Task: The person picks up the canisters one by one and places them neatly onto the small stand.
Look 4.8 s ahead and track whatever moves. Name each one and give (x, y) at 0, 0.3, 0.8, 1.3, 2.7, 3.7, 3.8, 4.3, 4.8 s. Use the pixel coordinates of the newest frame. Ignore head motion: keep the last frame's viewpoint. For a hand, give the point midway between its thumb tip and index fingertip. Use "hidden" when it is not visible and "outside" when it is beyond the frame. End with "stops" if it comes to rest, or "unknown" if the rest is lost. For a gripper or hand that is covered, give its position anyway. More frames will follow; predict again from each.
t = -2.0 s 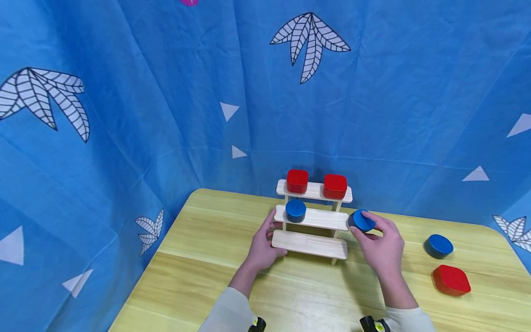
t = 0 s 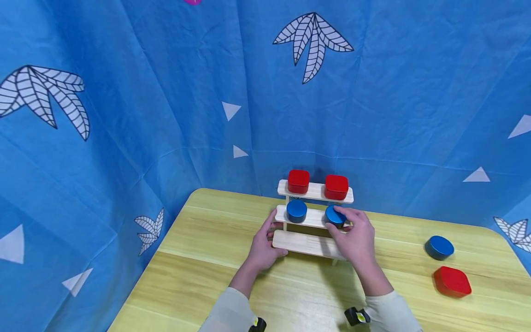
right hand: (333, 215) (331, 214) (330, 214) (333, 216) (379, 225) (420, 244) (422, 247) (438, 255) (440, 262)

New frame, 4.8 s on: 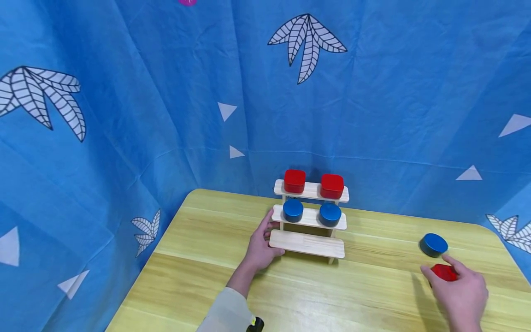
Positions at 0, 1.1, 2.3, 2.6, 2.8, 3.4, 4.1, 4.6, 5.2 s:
square red canister: (445, 275) (445, 276) (438, 275) (437, 271) (430, 269) (402, 261) (382, 256) (367, 254) (346, 252)
right hand: (434, 259) (438, 270) (433, 266) (432, 262) (426, 260) (399, 257) (375, 254) (359, 253) (343, 251)

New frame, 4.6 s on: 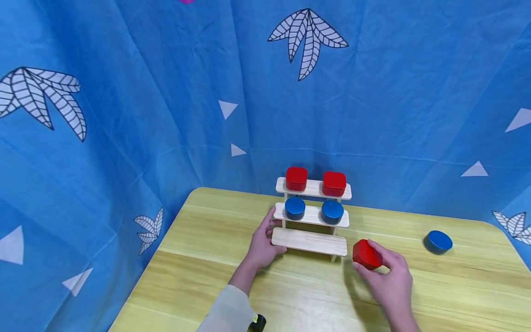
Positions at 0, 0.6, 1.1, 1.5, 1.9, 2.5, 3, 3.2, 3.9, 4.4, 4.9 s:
square red canister: (367, 255) (349, 252) (338, 250) (328, 247) (316, 244) (304, 239) (299, 236) (296, 236) (293, 234) stops
right hand: (362, 252) (345, 249) (332, 248) (323, 246) (312, 243) (304, 239) (298, 237) (295, 236) (292, 235) (293, 236) (311, 241)

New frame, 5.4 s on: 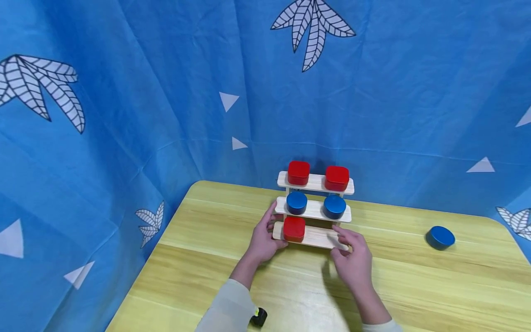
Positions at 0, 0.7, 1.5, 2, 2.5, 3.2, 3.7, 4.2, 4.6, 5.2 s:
right hand: (335, 238) (352, 238) (402, 241) (427, 243) (437, 244) (441, 239) (437, 235) stops

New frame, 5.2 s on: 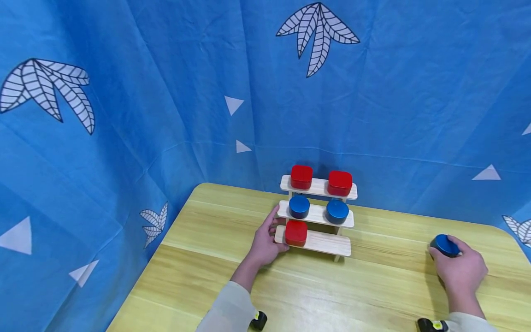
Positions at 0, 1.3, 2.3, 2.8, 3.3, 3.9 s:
round blue canister: (445, 245) (432, 238) (397, 241) (376, 240) (361, 242) (345, 242)
right hand: (441, 239) (429, 232) (391, 238) (372, 238) (356, 240) (341, 240)

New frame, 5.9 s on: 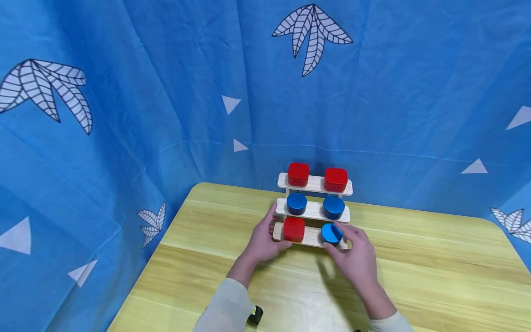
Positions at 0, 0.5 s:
right hand: (331, 232) (343, 220)

